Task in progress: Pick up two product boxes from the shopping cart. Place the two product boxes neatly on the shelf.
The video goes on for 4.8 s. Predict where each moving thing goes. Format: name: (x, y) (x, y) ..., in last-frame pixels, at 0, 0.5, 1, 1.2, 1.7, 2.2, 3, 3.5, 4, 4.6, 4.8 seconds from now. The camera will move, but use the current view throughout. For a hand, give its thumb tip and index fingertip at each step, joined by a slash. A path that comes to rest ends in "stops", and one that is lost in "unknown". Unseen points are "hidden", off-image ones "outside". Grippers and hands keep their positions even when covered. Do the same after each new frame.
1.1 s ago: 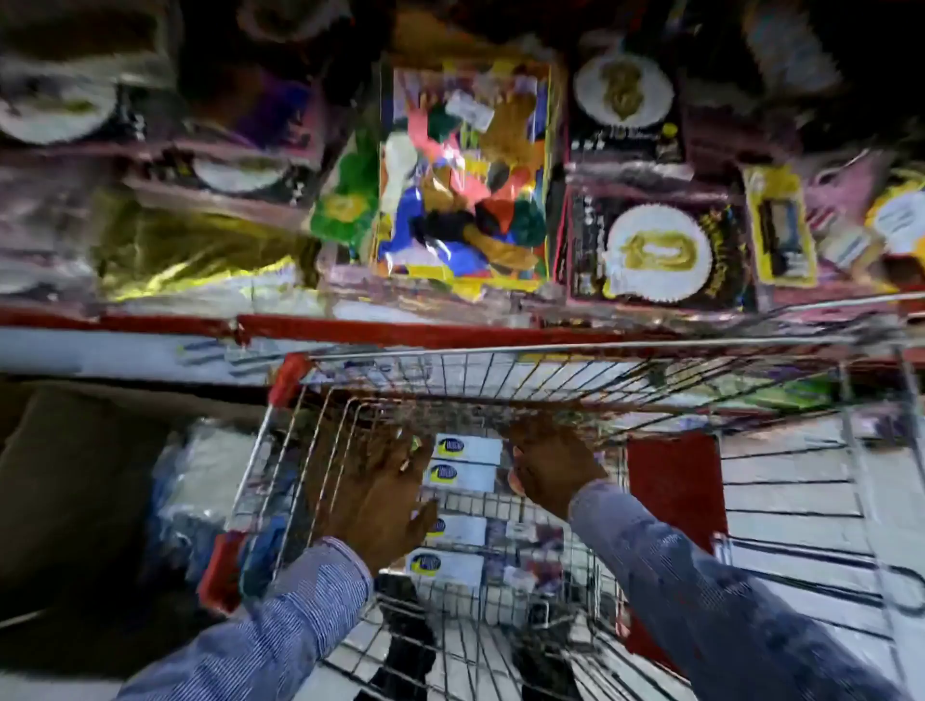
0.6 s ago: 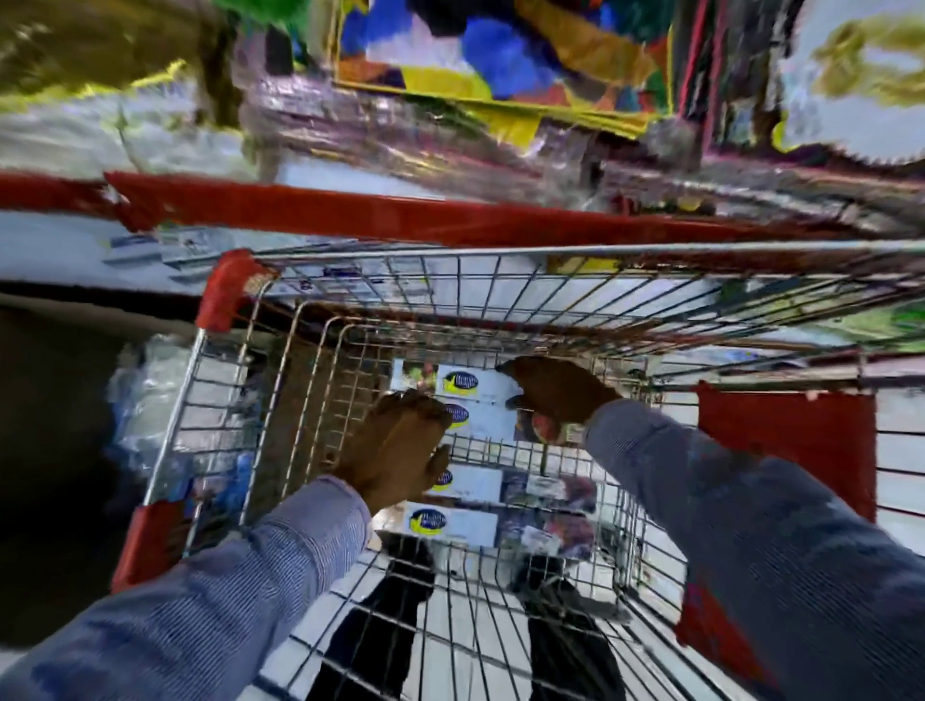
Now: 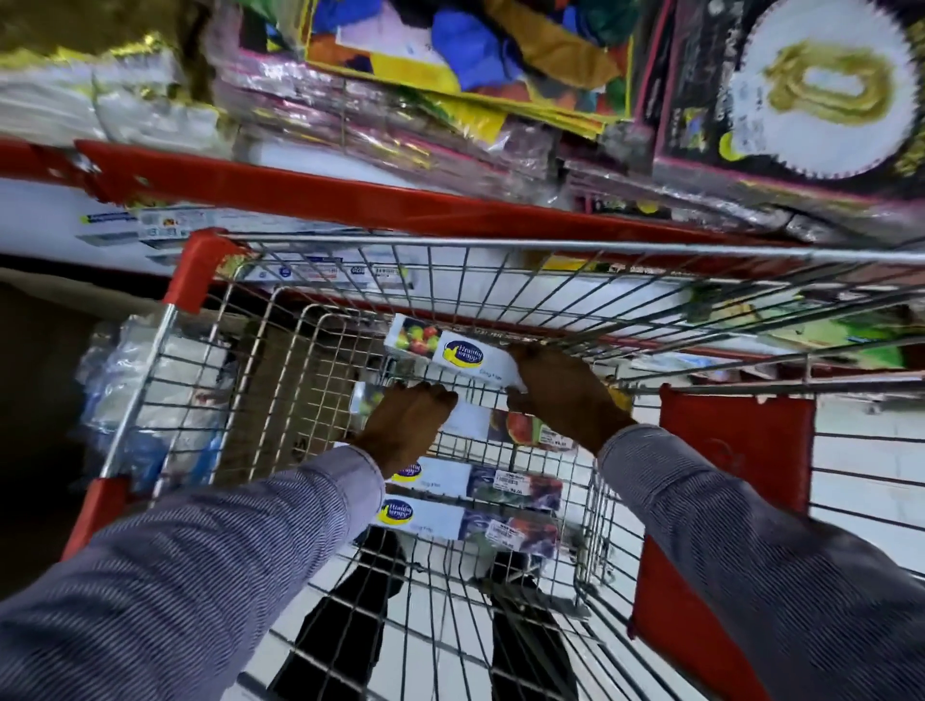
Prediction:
light blue cling film box: (503, 369) (617, 162) hidden hidden hidden hidden hidden hidden hidden hidden hidden
light blue cling film box: (465, 419) (516, 441) hidden hidden hidden hidden hidden hidden hidden hidden hidden
left hand: (417, 415)/(446, 396) (381, 531)/(432, 306) unknown
right hand: (511, 389)/(515, 348) (700, 253)/(672, 89) unknown

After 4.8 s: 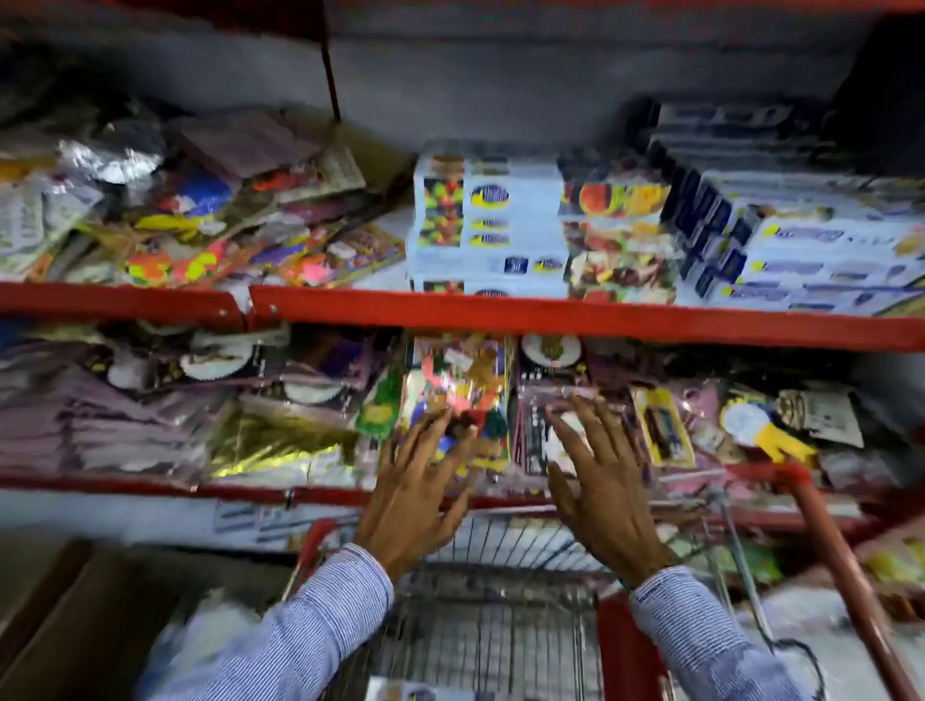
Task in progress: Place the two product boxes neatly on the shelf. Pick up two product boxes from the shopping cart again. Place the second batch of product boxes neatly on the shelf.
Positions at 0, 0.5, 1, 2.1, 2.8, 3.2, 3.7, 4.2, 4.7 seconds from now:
light blue cling film box: (451, 694) (451, 694) (465, 674) (512, 394) (558, 190) (543, 200) (557, 168) (553, 190) (553, 190)
light blue cling film box: hidden outside outside (483, 510) (541, 245) (528, 239) (544, 211) (549, 218) (545, 226)
left hand: (470, 490)/(473, 429) (426, 662)/(424, 637) outside (469, 536)/(485, 474) (536, 263)/(541, 209) (524, 260)/(526, 205) (541, 220)/(540, 179) (533, 213)/(529, 175) (506, 229)/(485, 173)
right hand: (556, 464)/(552, 415) (486, 693)/(480, 651) outside/(480, 666) (529, 422)/(524, 391) (576, 212)/(566, 186) (581, 198)/(569, 192) (606, 157)/(601, 188) (604, 202)/(595, 166) (607, 228)/(638, 167)

